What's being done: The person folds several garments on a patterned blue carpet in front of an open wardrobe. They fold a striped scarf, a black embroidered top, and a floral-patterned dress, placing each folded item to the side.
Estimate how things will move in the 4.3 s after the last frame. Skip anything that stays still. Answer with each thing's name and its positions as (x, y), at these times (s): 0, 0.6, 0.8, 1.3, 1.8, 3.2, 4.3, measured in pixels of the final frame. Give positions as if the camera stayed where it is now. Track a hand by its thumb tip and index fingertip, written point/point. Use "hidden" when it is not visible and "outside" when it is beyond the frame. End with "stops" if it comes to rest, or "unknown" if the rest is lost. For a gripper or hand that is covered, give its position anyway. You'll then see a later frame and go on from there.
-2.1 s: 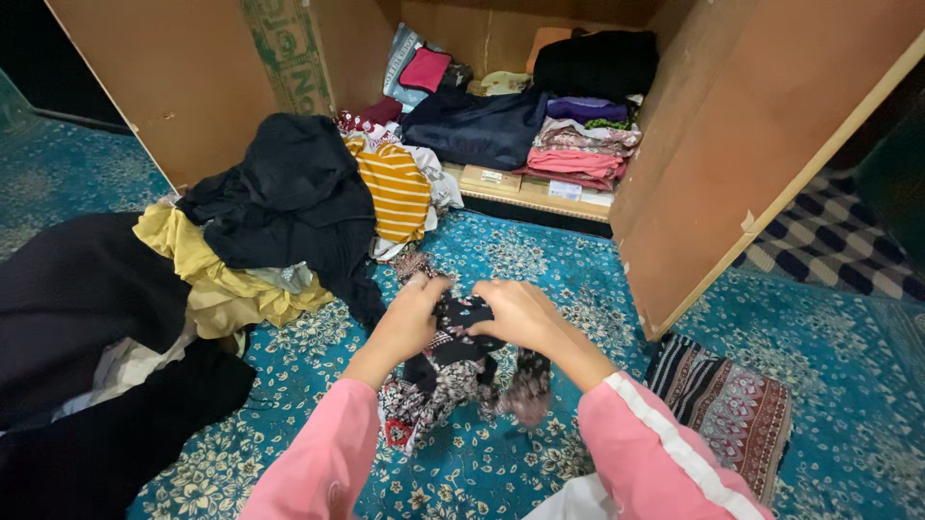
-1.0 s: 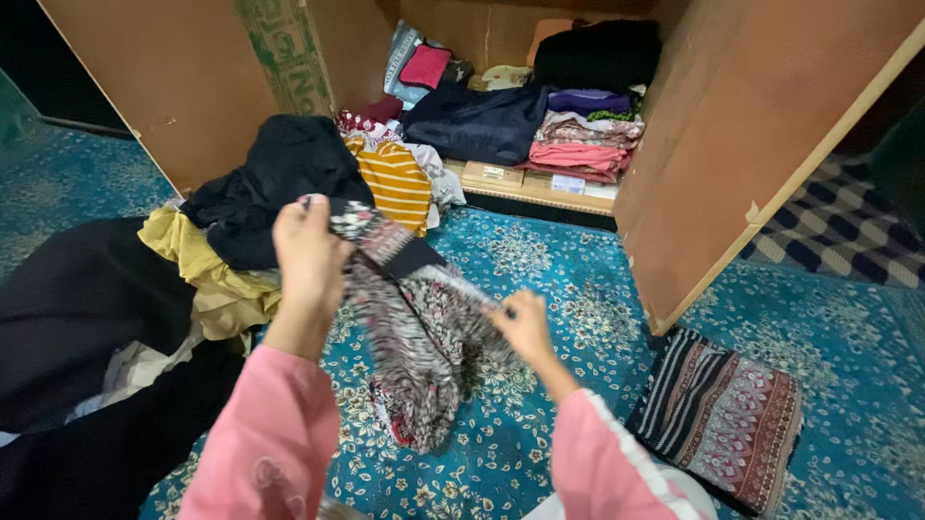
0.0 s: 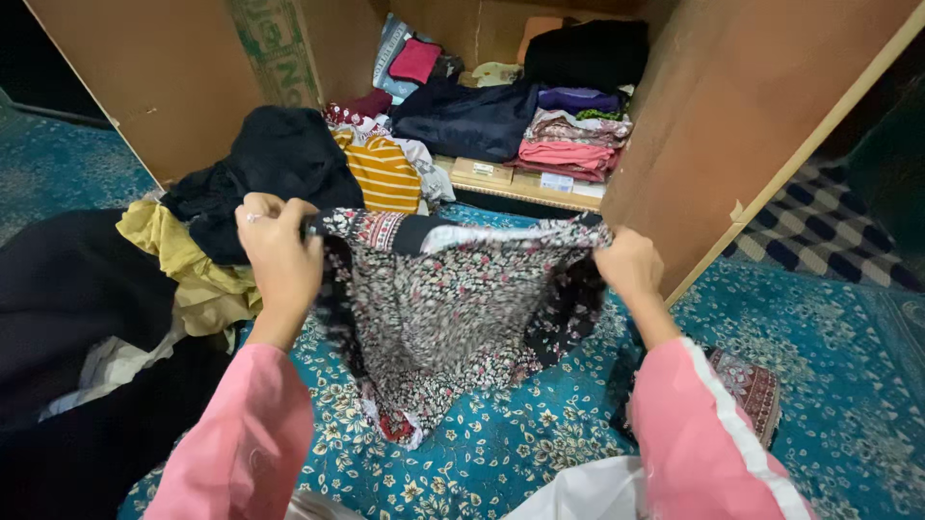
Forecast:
floral-patterned dress: (451, 311) (422, 350) (423, 345) (387, 333) (383, 239) (372, 289) (411, 344)
left hand: (308, 239)/(309, 219) (363, 322)/(346, 325) (370, 307)/(373, 320) (304, 252)/(306, 250) (154, 157)/(149, 146) (141, 337)/(134, 329) (381, 448)/(397, 422)
right hand: (600, 240)/(607, 241) (447, 326)/(449, 315) (398, 386)/(404, 361) (447, 336)/(455, 336) (562, 209)/(562, 204) (626, 267)/(616, 254) (447, 437)/(452, 420)

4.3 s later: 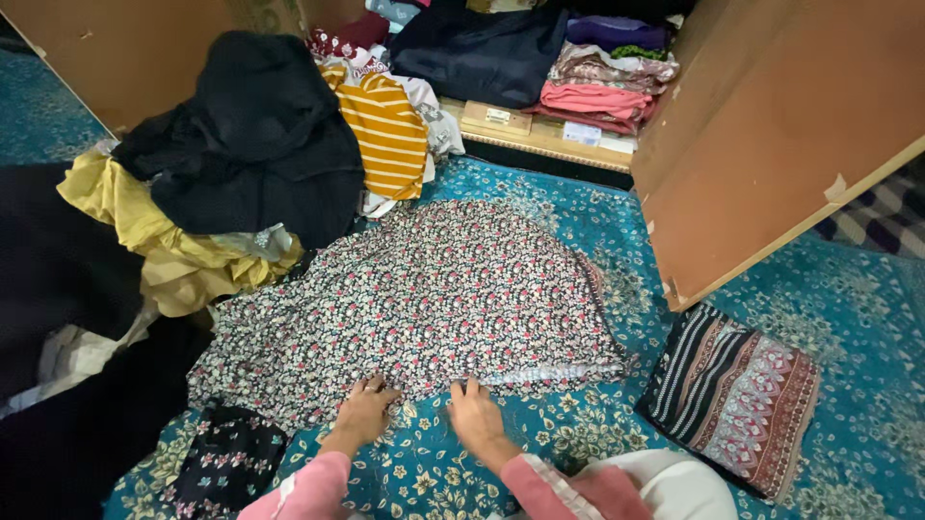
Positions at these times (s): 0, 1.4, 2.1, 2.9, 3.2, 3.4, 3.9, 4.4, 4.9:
left hand: (384, 419)/(400, 392) (376, 408)/(385, 397) (382, 404)/(386, 392) (384, 410)/(385, 403) (405, 411)/(400, 416) (462, 399)/(460, 398) (503, 385)/(498, 383) (493, 380)/(489, 387) (492, 368)/(488, 374)
right hand: (452, 409)/(458, 390) (621, 345)/(632, 357) (607, 383)/(616, 353) (590, 324)/(588, 315) (520, 372)/(523, 367) (524, 355)/(525, 359) (527, 369)/(532, 366) (543, 366)/(550, 358) (522, 365)/(519, 355)

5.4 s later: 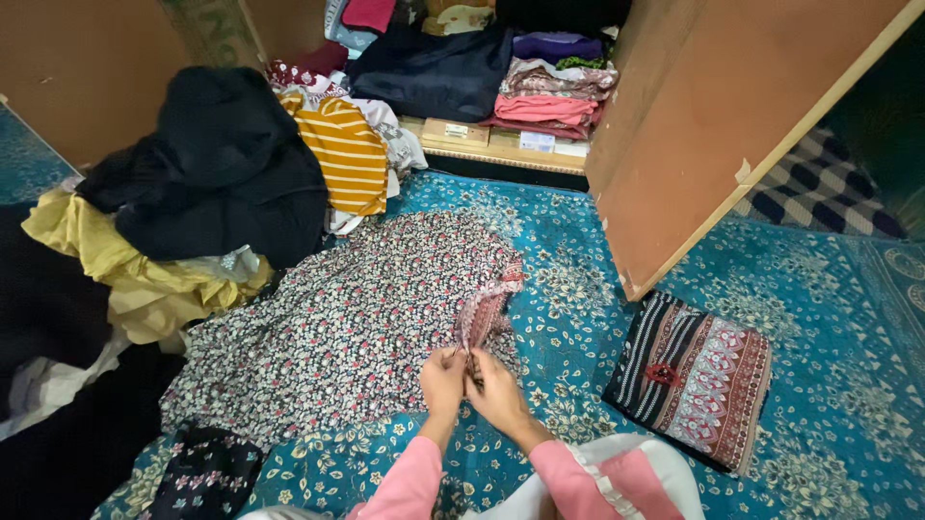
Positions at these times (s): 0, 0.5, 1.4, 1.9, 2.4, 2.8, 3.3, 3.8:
floral-patterned dress: (361, 325) (352, 325) (362, 334) (378, 334) (374, 337) (351, 338) (345, 280) (331, 235)
left hand: (462, 353)/(459, 354) (375, 348)/(375, 349) (204, 423)/(191, 450) (192, 402)/(183, 400) (250, 445)/(242, 448) (128, 414)/(134, 413) (107, 361)/(122, 357) outside
right hand: (469, 372)/(473, 353) (491, 325)/(492, 327) (573, 289)/(568, 285) (549, 297)/(541, 301) (504, 315)/(501, 315) (532, 264)/(526, 261) (615, 209)/(616, 200) (611, 87)/(617, 79)

